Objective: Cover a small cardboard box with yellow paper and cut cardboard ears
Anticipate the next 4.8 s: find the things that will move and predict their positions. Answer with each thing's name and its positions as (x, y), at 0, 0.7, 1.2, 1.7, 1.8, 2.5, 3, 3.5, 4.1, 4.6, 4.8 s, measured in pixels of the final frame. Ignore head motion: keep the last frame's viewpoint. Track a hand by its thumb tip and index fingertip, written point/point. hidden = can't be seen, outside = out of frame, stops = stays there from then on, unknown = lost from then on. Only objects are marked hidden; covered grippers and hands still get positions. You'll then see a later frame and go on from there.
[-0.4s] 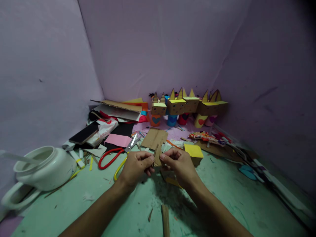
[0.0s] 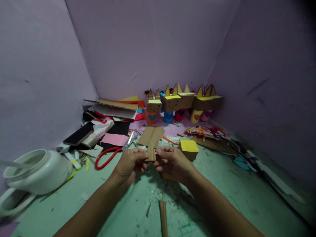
scissors with red and yellow handles: (121, 149) (121, 149) (121, 149) (121, 149) (121, 149) (123, 147) (141, 150) (151, 156) (152, 158) (152, 160) (153, 161)
small brown cardboard triangle: (151, 154) (154, 154) (155, 154) (160, 151) (162, 150) (166, 149) (164, 148) (168, 146) (167, 151) stops
small brown cardboard triangle: (152, 154) (155, 154) (156, 154) (161, 152) (162, 150) (167, 150) (165, 148) (168, 147) (167, 151) stops
left hand: (150, 155)/(147, 156) (154, 157)/(152, 159) (157, 161)/(154, 166) (148, 148)/(150, 148) (140, 146)/(141, 147) (119, 154)/(119, 143) (140, 163)/(149, 140) (142, 166)/(155, 148) (142, 164)/(153, 152) (142, 167)/(153, 157) (145, 173)/(156, 164)
right hand: (154, 152)/(157, 153) (154, 155)/(156, 153) (155, 156)/(156, 156) (162, 149)/(160, 148) (163, 148)/(161, 145) (170, 149)/(169, 147) (165, 149)/(164, 151) (166, 150)/(165, 150) (167, 151)/(165, 152) stops

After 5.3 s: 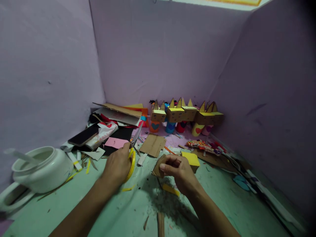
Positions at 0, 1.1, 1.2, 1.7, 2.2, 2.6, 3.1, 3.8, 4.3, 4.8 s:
scissors with red and yellow handles: (132, 149) (138, 154) (138, 154) (138, 154) (138, 155) (139, 157) (146, 158) (153, 166) stops
small brown cardboard triangle: (159, 167) (151, 163) (152, 162) (156, 162) (158, 162) (160, 162) (178, 149) (175, 151) (176, 152) (175, 153)
small brown cardboard triangle: (159, 168) (160, 175) (162, 177) stops
left hand: (132, 152)/(132, 150) (150, 163)/(144, 151) (151, 162)/(144, 150) (153, 161)/(144, 149) (153, 164)/(145, 151) (155, 164)/(147, 154) (148, 164)/(151, 151) (147, 175)/(155, 158) (145, 173)/(154, 157) (141, 172)/(152, 160)
right hand: (159, 167)/(161, 170) (159, 170)/(155, 162) (158, 168)/(156, 158) (156, 171)/(160, 169) (156, 168)/(158, 163) (158, 164)/(160, 165) (174, 151)/(173, 147) (172, 153)/(172, 149) (171, 155)/(171, 152) (171, 155)/(170, 152)

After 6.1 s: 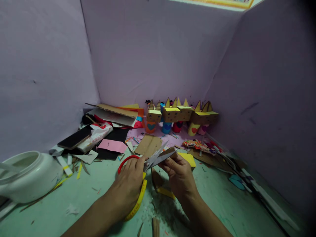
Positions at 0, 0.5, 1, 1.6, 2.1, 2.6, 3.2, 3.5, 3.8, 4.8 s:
scissors with red and yellow handles: (146, 167) (145, 168) (146, 170) (147, 173) (147, 172) (143, 166) (132, 155) (130, 154) (127, 153) (120, 149)
small brown cardboard triangle: (168, 155) (168, 157) (168, 157) (168, 157) (164, 161) (160, 160) (155, 164) (148, 167) (149, 161) (133, 172)
left hand: (138, 177)/(147, 158) (134, 176)/(145, 164) (134, 177)/(144, 170) (138, 188)/(146, 185) (138, 182)/(146, 175) (143, 169)/(144, 175) (148, 167)/(140, 153) (143, 165)/(139, 151) (145, 163)/(136, 149) (130, 163)/(127, 149)
right hand: (164, 157)/(164, 153) (162, 159)/(161, 155) (161, 158)/(162, 155) (163, 158)/(163, 154) (156, 162)/(156, 162) (157, 160)/(158, 161) (152, 167)/(157, 164) (150, 166)/(152, 168) (151, 162)/(153, 161) (158, 176)/(159, 176)

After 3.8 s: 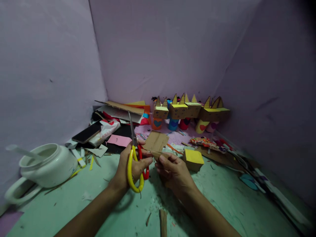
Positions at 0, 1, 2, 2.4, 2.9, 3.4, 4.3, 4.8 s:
scissors with red and yellow handles: (135, 147) (128, 143) (139, 151) (134, 150) stops
small brown cardboard triangle: (157, 156) (141, 166) (150, 173) (159, 162) (158, 160) (153, 159) (156, 159) (160, 161)
small brown cardboard triangle: hidden (161, 170) (152, 175) (159, 163) (159, 161) (154, 159) (155, 159) (160, 162)
left hand: (152, 157)/(144, 144) (138, 157)/(135, 144) (150, 167)/(148, 151) (135, 157)/(133, 151) (158, 160)/(157, 167) (158, 160)/(153, 165) (157, 164)/(155, 168) (163, 170)/(157, 176)
right hand: (159, 157)/(161, 156) (165, 171)/(166, 171) (150, 173)/(156, 172) (159, 160)/(161, 164) (158, 159)/(161, 163) (158, 157)/(158, 161) (158, 164)/(158, 166) (159, 161)/(161, 166)

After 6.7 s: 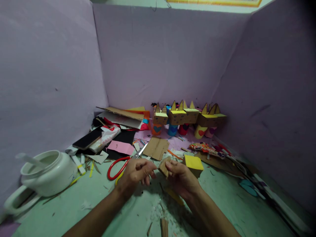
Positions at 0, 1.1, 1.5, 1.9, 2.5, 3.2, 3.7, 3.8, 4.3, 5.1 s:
scissors with red and yellow handles: (132, 157) (132, 157) (132, 157) (132, 157) (132, 157) (132, 157) (132, 157) (132, 157) (132, 157) (139, 153)
small brown cardboard triangle: (164, 167) (160, 178) (160, 177) (160, 170) (159, 169) (155, 176) (152, 169) (153, 170) (158, 170) (164, 166)
small brown cardboard triangle: (165, 167) (161, 179) (160, 178) (160, 171) (160, 170) (155, 177) (152, 170) (153, 171) (158, 171) (165, 167)
left hand: (155, 164)/(155, 173) (162, 176)/(156, 183) (161, 179)/(155, 181) (158, 177)/(153, 183) (158, 178)/(152, 183) (151, 167)/(152, 177) (149, 168)/(146, 170) (151, 169)/(149, 172) (150, 172)/(150, 165) (142, 156)/(142, 150)
right hand: (163, 164)/(164, 166) (158, 172)/(160, 172) (157, 171)/(163, 172) (158, 176)/(161, 174) (157, 173)/(160, 176) (161, 176)/(154, 177) (163, 164)/(161, 157) (159, 167)/(156, 163) (159, 173)/(159, 170) (169, 171)/(168, 169)

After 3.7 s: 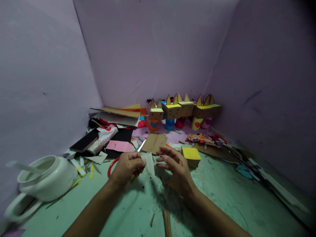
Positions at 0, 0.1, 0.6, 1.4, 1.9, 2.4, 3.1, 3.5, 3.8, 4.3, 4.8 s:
scissors with red and yellow handles: (135, 152) (135, 152) (135, 152) (136, 150) (142, 156) (148, 164) (148, 165) (147, 165) (147, 167) (119, 151) (119, 152)
small brown cardboard triangle: (150, 164) (151, 165) (156, 164) (162, 160) (169, 154) (168, 156) (167, 156) (168, 158) (169, 158) (165, 160) (157, 164)
small brown cardboard triangle: (150, 165) (151, 165) (156, 165) (162, 160) (169, 154) (168, 157) (168, 156) (169, 159) (170, 159) (165, 161) (157, 164)
left hand: (147, 163)/(144, 166) (149, 164)/(147, 167) (148, 167)/(148, 161) (140, 153)/(139, 147) unknown
right hand: (161, 158)/(158, 151) (157, 161)/(154, 158) (156, 167)/(157, 164) (166, 164)/(166, 162) (173, 160)/(172, 158) (173, 163)/(170, 161) (171, 163)/(168, 163) (169, 162)/(164, 160) (169, 161)/(168, 162) (166, 164)/(165, 161) (162, 166)/(157, 165)

